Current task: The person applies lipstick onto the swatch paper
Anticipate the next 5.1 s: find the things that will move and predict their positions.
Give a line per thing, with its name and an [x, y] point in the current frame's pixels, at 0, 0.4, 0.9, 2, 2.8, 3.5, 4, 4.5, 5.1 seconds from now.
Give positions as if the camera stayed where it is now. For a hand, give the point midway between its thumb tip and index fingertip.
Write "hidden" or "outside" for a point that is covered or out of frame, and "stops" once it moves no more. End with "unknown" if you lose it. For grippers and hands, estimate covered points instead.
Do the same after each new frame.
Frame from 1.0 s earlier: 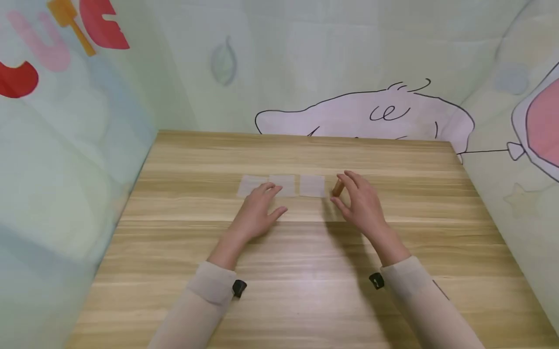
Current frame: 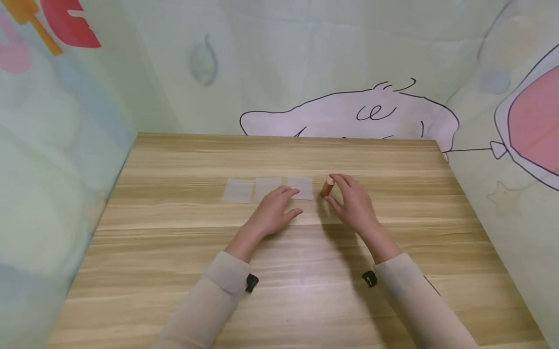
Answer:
red lipstick tube: [325, 191] [325, 191] [325, 191] [326, 192] [332, 190] [328, 192] [321, 194] [312, 196] [305, 196]
rose-gold lipstick cap: [329, 183] [329, 183] [329, 183] [330, 185] [330, 184] [317, 187] [309, 190] [298, 193] [291, 194]
left hand: [290, 199] [296, 197] [300, 194] [315, 182] [324, 183] [315, 185] [303, 189] [291, 194] [285, 195]
right hand: [317, 186] [318, 186] [321, 187] [316, 193] [315, 192] [310, 192] [306, 194] [298, 196] [289, 196]

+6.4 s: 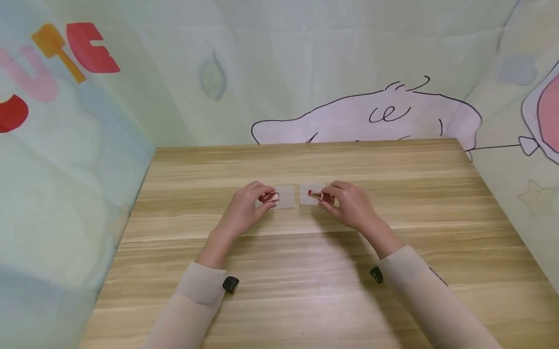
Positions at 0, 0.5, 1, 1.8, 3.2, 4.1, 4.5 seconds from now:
rose-gold lipstick cap: [270, 197] [260, 199] [243, 201] [221, 202] [192, 222] stops
left hand: [266, 199] [259, 200] [241, 203] [219, 204] [191, 224] [200, 204] [213, 204]

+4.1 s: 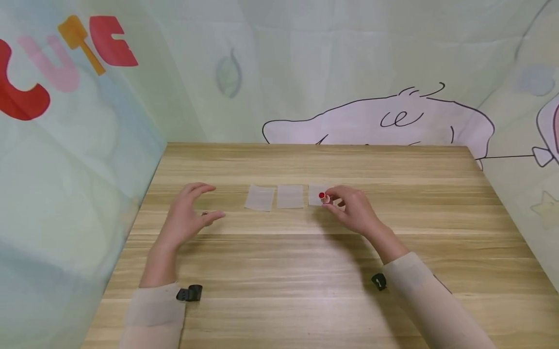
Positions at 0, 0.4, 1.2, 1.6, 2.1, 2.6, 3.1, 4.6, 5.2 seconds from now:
red lipstick tube: [327, 199] [327, 198] [322, 201] [321, 201] [315, 201] [308, 203] [298, 205] [292, 200] [290, 201]
left hand: [211, 201] [224, 201] [249, 201] [258, 203] [267, 203] [277, 204] [281, 205] [277, 203] [276, 203]
right hand: [313, 202] [312, 201] [309, 203] [306, 203] [301, 204] [294, 205] [285, 208] [285, 202] [284, 201]

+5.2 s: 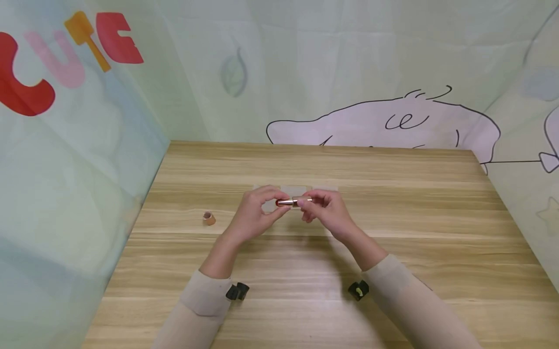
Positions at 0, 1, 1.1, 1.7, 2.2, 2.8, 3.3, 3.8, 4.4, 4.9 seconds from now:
red lipstick tube: [294, 202] [295, 198] [296, 198] [299, 194] [298, 193] [298, 192] [297, 192] [290, 189] [278, 189] [273, 188]
left hand: [280, 203] [274, 203] [272, 203] [260, 210] [253, 212] [254, 216] stops
right hand: [288, 202] [290, 195] [290, 194] [294, 190] [293, 190] [293, 189] [292, 189] [284, 187] [267, 189] [262, 189]

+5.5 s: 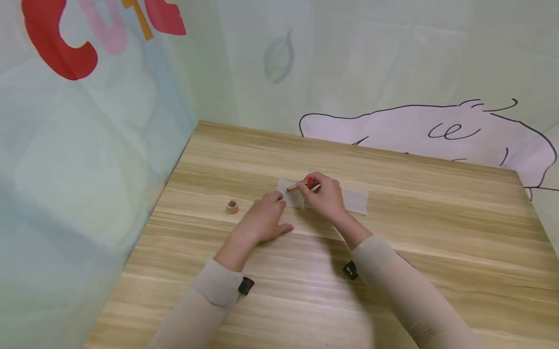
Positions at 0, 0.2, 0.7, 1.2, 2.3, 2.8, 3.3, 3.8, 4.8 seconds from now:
red lipstick tube: [303, 185] [303, 185] [302, 185] [303, 191] [314, 181] [323, 179] [330, 179] [333, 180] [339, 181]
right hand: [290, 185] [290, 185] [291, 185] [291, 192] [302, 180] [310, 178] [318, 178] [321, 178] [326, 179]

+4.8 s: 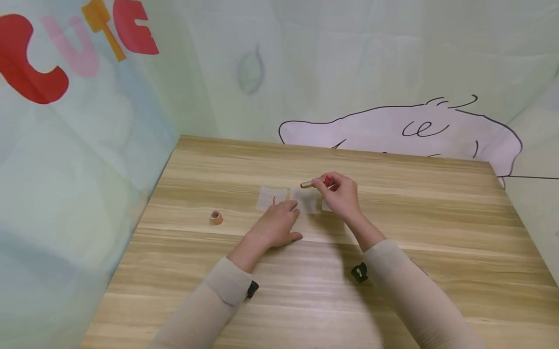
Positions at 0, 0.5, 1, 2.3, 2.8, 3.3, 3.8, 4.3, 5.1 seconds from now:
red lipstick tube: [317, 183] [316, 185] [315, 191] [315, 196] [315, 198] [318, 192] [324, 188] [331, 187] [338, 188]
left hand: [289, 223] [290, 223] [290, 223] [290, 223] [290, 223] [290, 223] [295, 220] [303, 220] [317, 221]
right hand: [305, 182] [303, 184] [303, 190] [303, 196] [302, 200] [306, 191] [311, 188] [318, 186] [325, 186]

